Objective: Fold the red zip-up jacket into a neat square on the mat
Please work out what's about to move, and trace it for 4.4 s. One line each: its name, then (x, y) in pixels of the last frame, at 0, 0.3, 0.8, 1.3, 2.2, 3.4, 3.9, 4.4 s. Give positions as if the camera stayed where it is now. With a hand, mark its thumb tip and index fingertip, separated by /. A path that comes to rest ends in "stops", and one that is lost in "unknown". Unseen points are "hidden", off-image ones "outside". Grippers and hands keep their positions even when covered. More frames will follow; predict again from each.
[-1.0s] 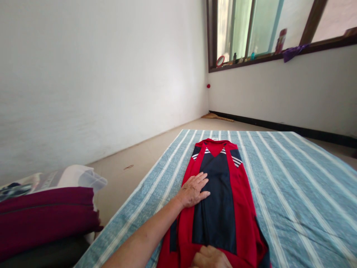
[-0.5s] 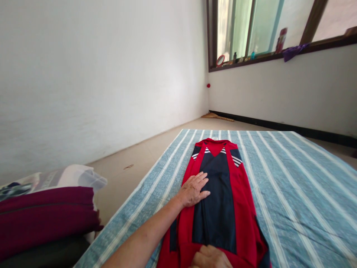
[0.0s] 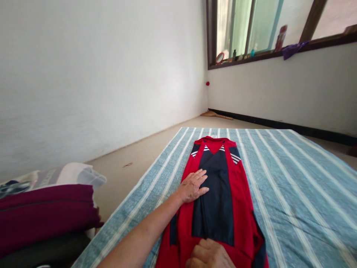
red and navy zip-up jacket: (214, 203) (215, 210) (213, 220) (214, 226) (217, 220) (215, 228) (215, 232) (215, 235)
left hand: (208, 190)/(208, 177) (208, 189)/(209, 176) (190, 224)/(195, 203) (190, 242)/(196, 223) outside outside outside outside

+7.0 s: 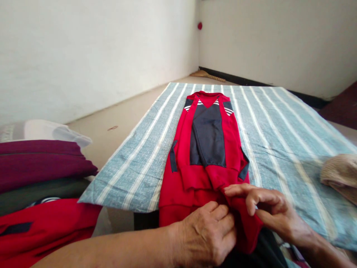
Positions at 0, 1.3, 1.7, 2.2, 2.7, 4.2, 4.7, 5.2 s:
red and navy zip-up jacket: (208, 160) (208, 160) (208, 160) (207, 162) (206, 162) (206, 137) (202, 126) (202, 123)
left hand: (236, 244)/(233, 235) (210, 233)/(213, 236) (195, 208)/(206, 208) (155, 196)/(180, 190) (155, 195)/(178, 180) unknown
right hand: (247, 211)/(254, 221) (241, 236)/(223, 228) (241, 255)/(223, 229) (244, 226)/(227, 209) (238, 220)/(222, 198) (241, 156)/(228, 164) (220, 112)/(213, 119) (221, 122)/(217, 119)

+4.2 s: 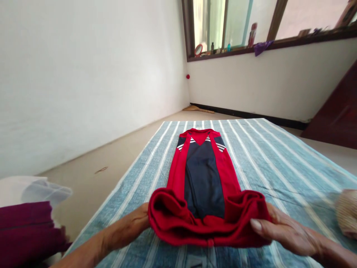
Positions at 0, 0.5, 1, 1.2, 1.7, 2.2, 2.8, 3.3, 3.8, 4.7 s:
red and navy zip-up jacket: (204, 194) (200, 171) (200, 167) (200, 167) (201, 170) (201, 171) (201, 171) stops
right hand: (249, 226)/(236, 232) (217, 153)/(210, 161) (218, 165)/(214, 159) (220, 166)/(214, 160) (219, 166)/(215, 161) (220, 160)/(215, 162) (220, 161)/(220, 164) (224, 159)/(219, 161) (225, 159)/(227, 166) (227, 160)/(230, 163)

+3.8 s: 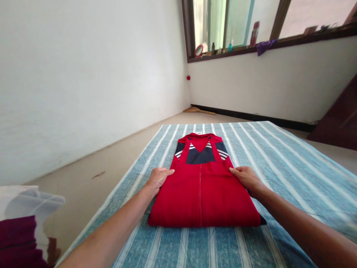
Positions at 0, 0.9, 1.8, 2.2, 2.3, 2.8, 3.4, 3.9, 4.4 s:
left hand: (176, 171)/(172, 174) (174, 170)/(170, 173) (188, 183)/(188, 170) (161, 185)/(173, 176) (160, 186)/(174, 176) (166, 181)/(180, 175) (168, 184)/(178, 172) (169, 184)/(178, 171) (173, 178)/(179, 167)
right hand: (229, 169)/(231, 177) (231, 170)/(234, 174) (223, 181)/(218, 174) (238, 189)/(225, 178) (238, 195)/(225, 178) (243, 195)/(226, 180) (240, 189)/(226, 179) (239, 185)/(225, 179) (237, 182)/(226, 172)

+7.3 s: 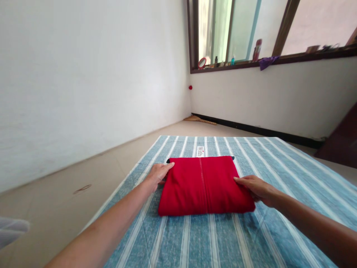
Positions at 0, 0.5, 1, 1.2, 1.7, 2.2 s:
red and navy zip-up jacket: (204, 185) (204, 185) (203, 186) (204, 184) (213, 207) (219, 242)
right hand: (232, 177)/(237, 188) (228, 164)/(235, 172) (228, 167)/(231, 168) (229, 165)/(234, 166) (270, 227)/(262, 210) (299, 264)/(285, 253)

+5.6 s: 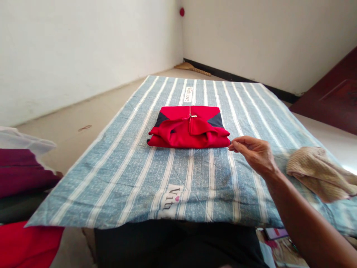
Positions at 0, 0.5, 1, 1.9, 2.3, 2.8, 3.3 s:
red and navy zip-up jacket: (190, 127) (189, 127) (182, 121) (184, 123) (184, 124) (187, 120) (192, 125)
right hand: (233, 143)/(231, 144) (229, 124)/(228, 126) (226, 125)/(225, 128) (215, 137)/(213, 133) (213, 137)/(211, 135) (215, 132)/(213, 134) (219, 130)/(218, 135)

